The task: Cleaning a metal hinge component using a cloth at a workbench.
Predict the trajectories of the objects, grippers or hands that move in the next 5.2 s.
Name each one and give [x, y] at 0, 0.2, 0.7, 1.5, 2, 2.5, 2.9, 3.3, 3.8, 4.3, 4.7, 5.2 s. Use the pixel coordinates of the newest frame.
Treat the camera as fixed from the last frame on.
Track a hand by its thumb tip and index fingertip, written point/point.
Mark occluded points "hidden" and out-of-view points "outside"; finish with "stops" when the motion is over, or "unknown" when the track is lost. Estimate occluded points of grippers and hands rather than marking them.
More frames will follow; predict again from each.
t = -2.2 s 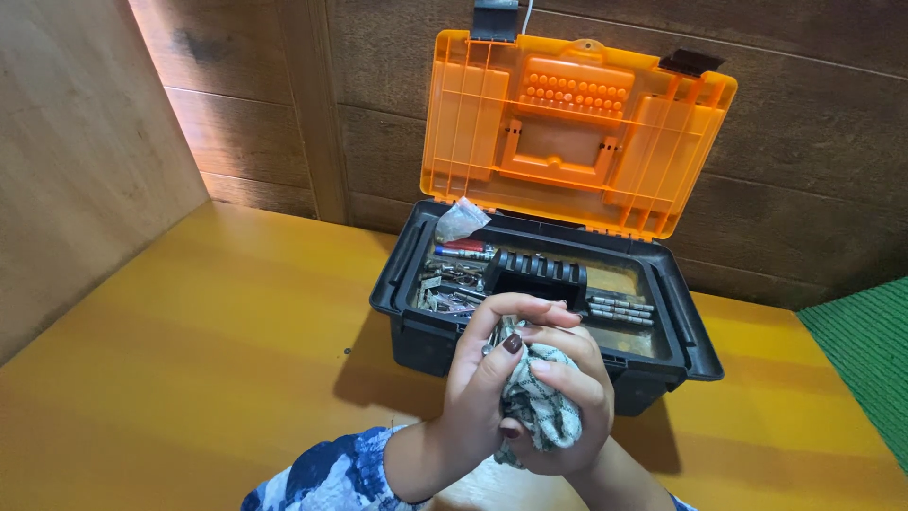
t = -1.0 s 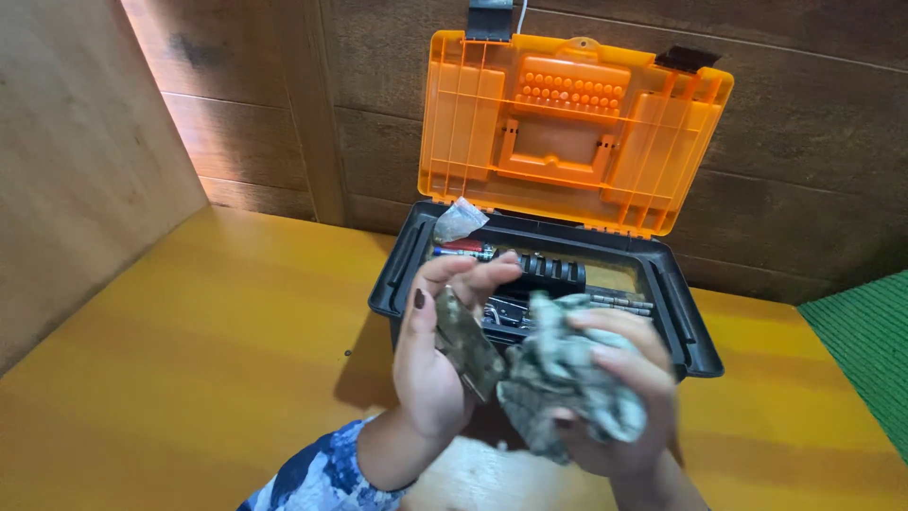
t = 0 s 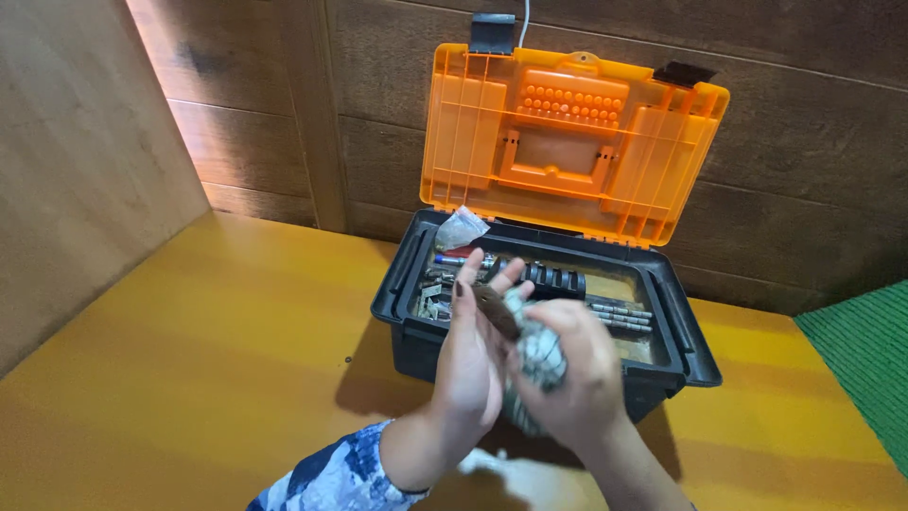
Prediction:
metal hinge: [495, 312] [477, 295] [505, 331] [494, 352] [497, 355] [504, 348] [512, 352] [509, 315] [468, 290] [489, 306] [494, 317] [519, 328]
green and white checked cloth: [532, 362] [534, 375] [586, 371] [550, 354] [566, 358] [545, 377] [547, 367] [538, 357] [524, 370] [578, 349] [542, 376] [561, 374]
left hand: [457, 287]/[482, 248] [479, 272]/[514, 247] [481, 289]/[517, 253] [517, 353]/[524, 293] [491, 334]/[550, 276] [490, 302]/[527, 288] [487, 317]/[559, 279] [541, 337]/[533, 256] [463, 264]/[466, 215] [486, 292]/[519, 260] [493, 299]/[522, 267] [532, 328]/[546, 309]
right hand: [513, 350]/[528, 309] [532, 378]/[520, 330] [615, 389]/[635, 320] [579, 391]/[637, 318] [550, 377]/[569, 284] [517, 381]/[529, 329] [511, 373]/[539, 310] [520, 356]/[529, 297] [513, 382]/[502, 313] [564, 352]/[586, 302] [517, 384]/[514, 358] [540, 387]/[557, 342]

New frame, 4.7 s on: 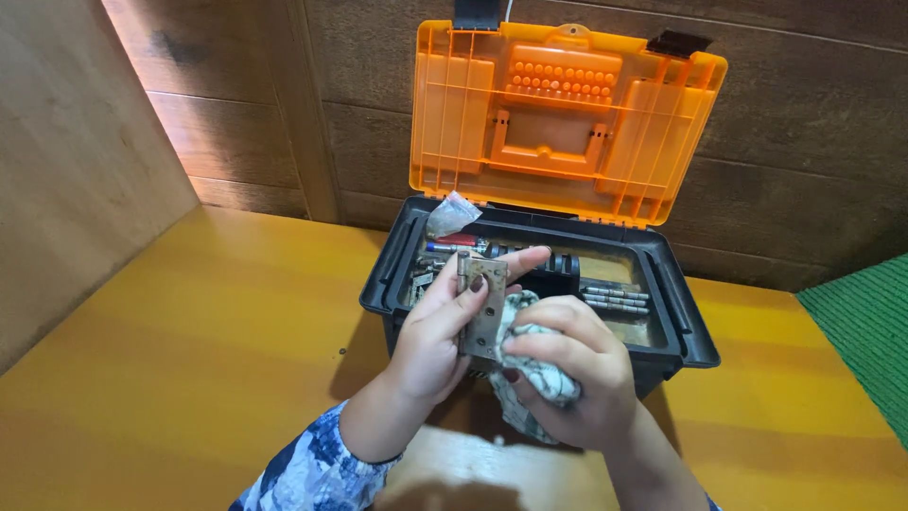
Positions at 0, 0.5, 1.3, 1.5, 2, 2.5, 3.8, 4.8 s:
metal hinge: [482, 307] [507, 317] [508, 320] [507, 320] [506, 320] [507, 318] [495, 315] [492, 311]
green and white checked cloth: [533, 366] [552, 364] [551, 366] [549, 365] [548, 367] [549, 365] [542, 377] [537, 370]
left hand: [481, 288]/[511, 254] [520, 317]/[536, 297] [518, 322]/[534, 307] [517, 319]/[536, 296] [520, 323]/[529, 312] [518, 320]/[531, 308] [506, 315]/[523, 291] [503, 311]/[515, 294]
right hand: [508, 375]/[503, 348] [530, 377]/[548, 331] [527, 377]/[546, 332] [526, 381]/[545, 334] [525, 380]/[544, 335] [525, 378]/[543, 329] [513, 384]/[529, 341] [505, 381]/[523, 335]

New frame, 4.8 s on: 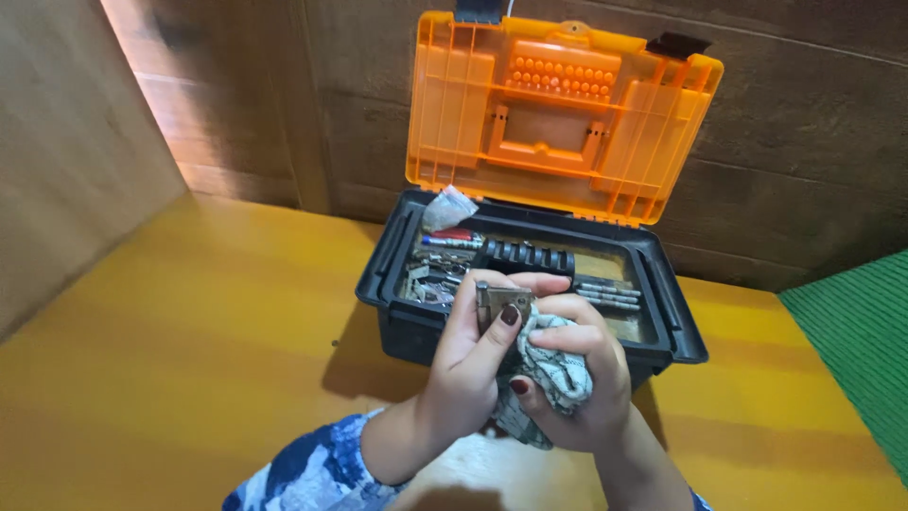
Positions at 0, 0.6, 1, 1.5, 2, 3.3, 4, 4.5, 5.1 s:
metal hinge: [502, 312] [510, 311] [509, 312] [508, 311] [509, 311] [480, 278] [494, 314] [477, 305] [470, 313]
green and white checked cloth: [546, 372] [555, 372] [554, 372] [552, 371] [555, 372] [519, 344] [524, 355] [519, 363] [547, 366]
left hand: [515, 313]/[525, 295] [522, 313]/[534, 292] [523, 312]/[531, 295] [520, 311]/[531, 294] [522, 312]/[532, 296] [474, 265]/[490, 217] [486, 282]/[483, 218] [487, 289]/[481, 215] [458, 270]/[465, 219]
right hand: [513, 383]/[533, 337] [521, 380]/[541, 336] [519, 380]/[540, 336] [517, 382]/[536, 334] [521, 382]/[541, 339] [505, 377]/[495, 326] [503, 366]/[511, 313] [500, 379]/[497, 336] [540, 378]/[541, 332]

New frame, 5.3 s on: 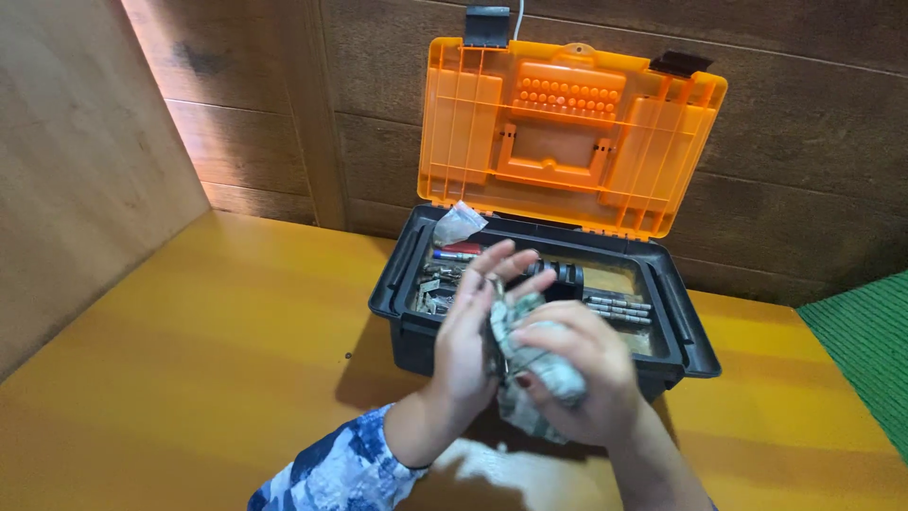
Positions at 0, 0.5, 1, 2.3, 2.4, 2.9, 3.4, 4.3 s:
metal hinge: [495, 326] [466, 308] [496, 328] [491, 306] [495, 315] [499, 321] [493, 300] [474, 306]
green and white checked cloth: [533, 365] [567, 353] [520, 384] [528, 386] [532, 390] [548, 381] [545, 360] [567, 350]
left hand: [488, 283]/[509, 244] [451, 274]/[456, 224] [484, 293]/[512, 257] [515, 312]/[511, 274] [528, 325]/[503, 257] [531, 314]/[570, 278] [514, 293]/[540, 251] [485, 279]/[514, 237]
right hand: [519, 375]/[515, 337] [557, 365]/[572, 315] [498, 403]/[498, 367] [497, 398]/[507, 348] [505, 389]/[508, 328] [535, 364]/[531, 332] [545, 364]/[552, 306] [570, 354]/[586, 306]

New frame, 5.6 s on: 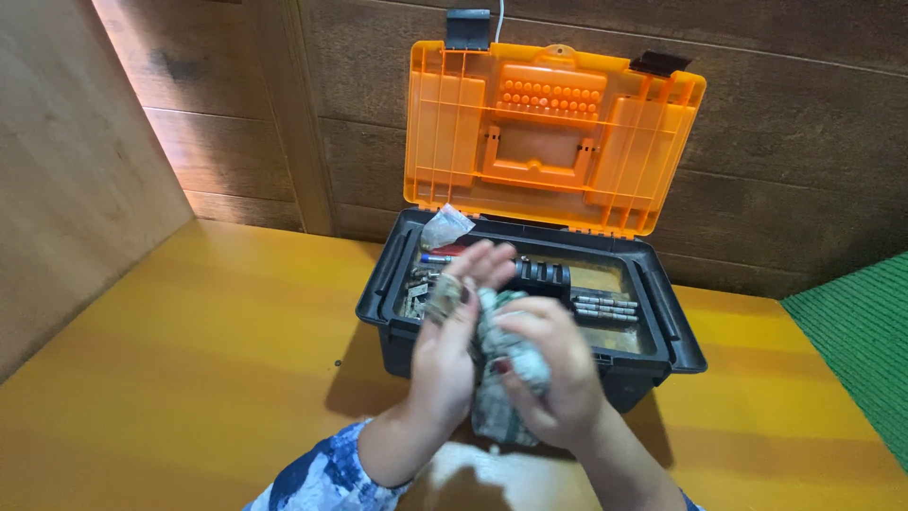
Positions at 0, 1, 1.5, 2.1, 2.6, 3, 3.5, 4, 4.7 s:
metal hinge: [448, 304] [464, 316] [470, 312] [478, 312] [489, 317] [486, 306] [489, 315] [487, 298] [467, 310]
green and white checked cloth: [508, 363] [541, 353] [528, 355] [518, 371] [535, 391] [537, 391] [513, 387] [508, 387] [544, 363]
left hand: [473, 292]/[487, 245] [462, 288]/[497, 248] [474, 283]/[505, 249] [498, 306]/[516, 263] [514, 330]/[552, 301] [505, 313]/[496, 297] [473, 278]/[509, 295] [498, 295]/[508, 295] [437, 264]/[472, 257]
right hand: [499, 368]/[496, 321] [546, 344]/[542, 300] [527, 346]/[532, 304] [507, 357]/[498, 310] [515, 367]/[506, 305] [519, 367]/[511, 332] [495, 369]/[494, 337] [488, 375]/[488, 338] [542, 350]/[554, 307]

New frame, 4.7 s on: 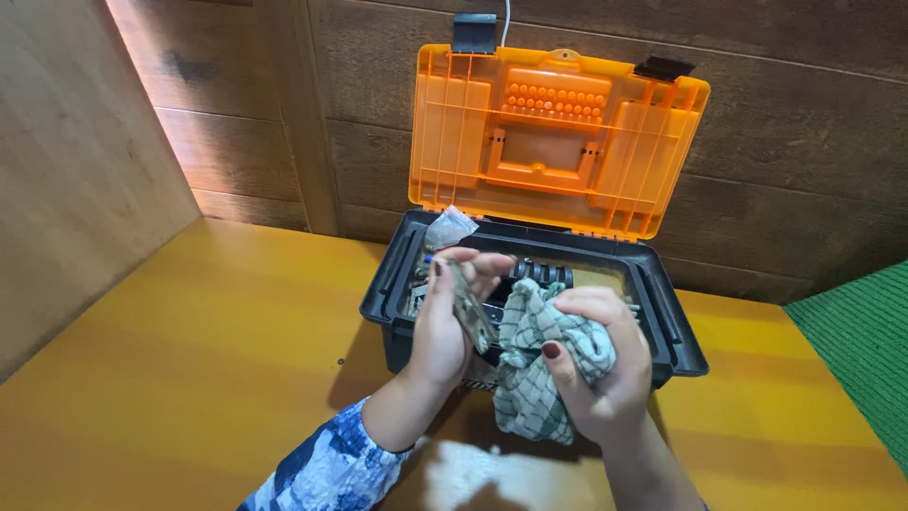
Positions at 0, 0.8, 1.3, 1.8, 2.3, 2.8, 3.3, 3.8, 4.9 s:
metal hinge: [471, 308] [484, 330] [471, 330] [482, 340] [516, 305] [468, 303] [454, 296] [440, 290] [442, 301]
green and white checked cloth: [548, 361] [549, 351] [529, 364] [525, 398] [539, 377] [548, 366] [539, 342] [484, 371] [490, 359]
left hand: [443, 262]/[477, 256] [459, 276]/[493, 242] [432, 279]/[475, 236] [460, 313]/[492, 252] [497, 305]/[492, 237] [473, 281]/[494, 247] [497, 290]/[531, 261] [416, 265]/[447, 233] [398, 269]/[443, 250]
right hand: [546, 348]/[558, 306] [545, 339]/[557, 302] [518, 344]/[518, 308] [489, 378]/[490, 343] [522, 347]/[536, 316] [546, 354]/[545, 318] [547, 333]/[564, 272] [467, 376]/[461, 332] [470, 361]/[466, 338]

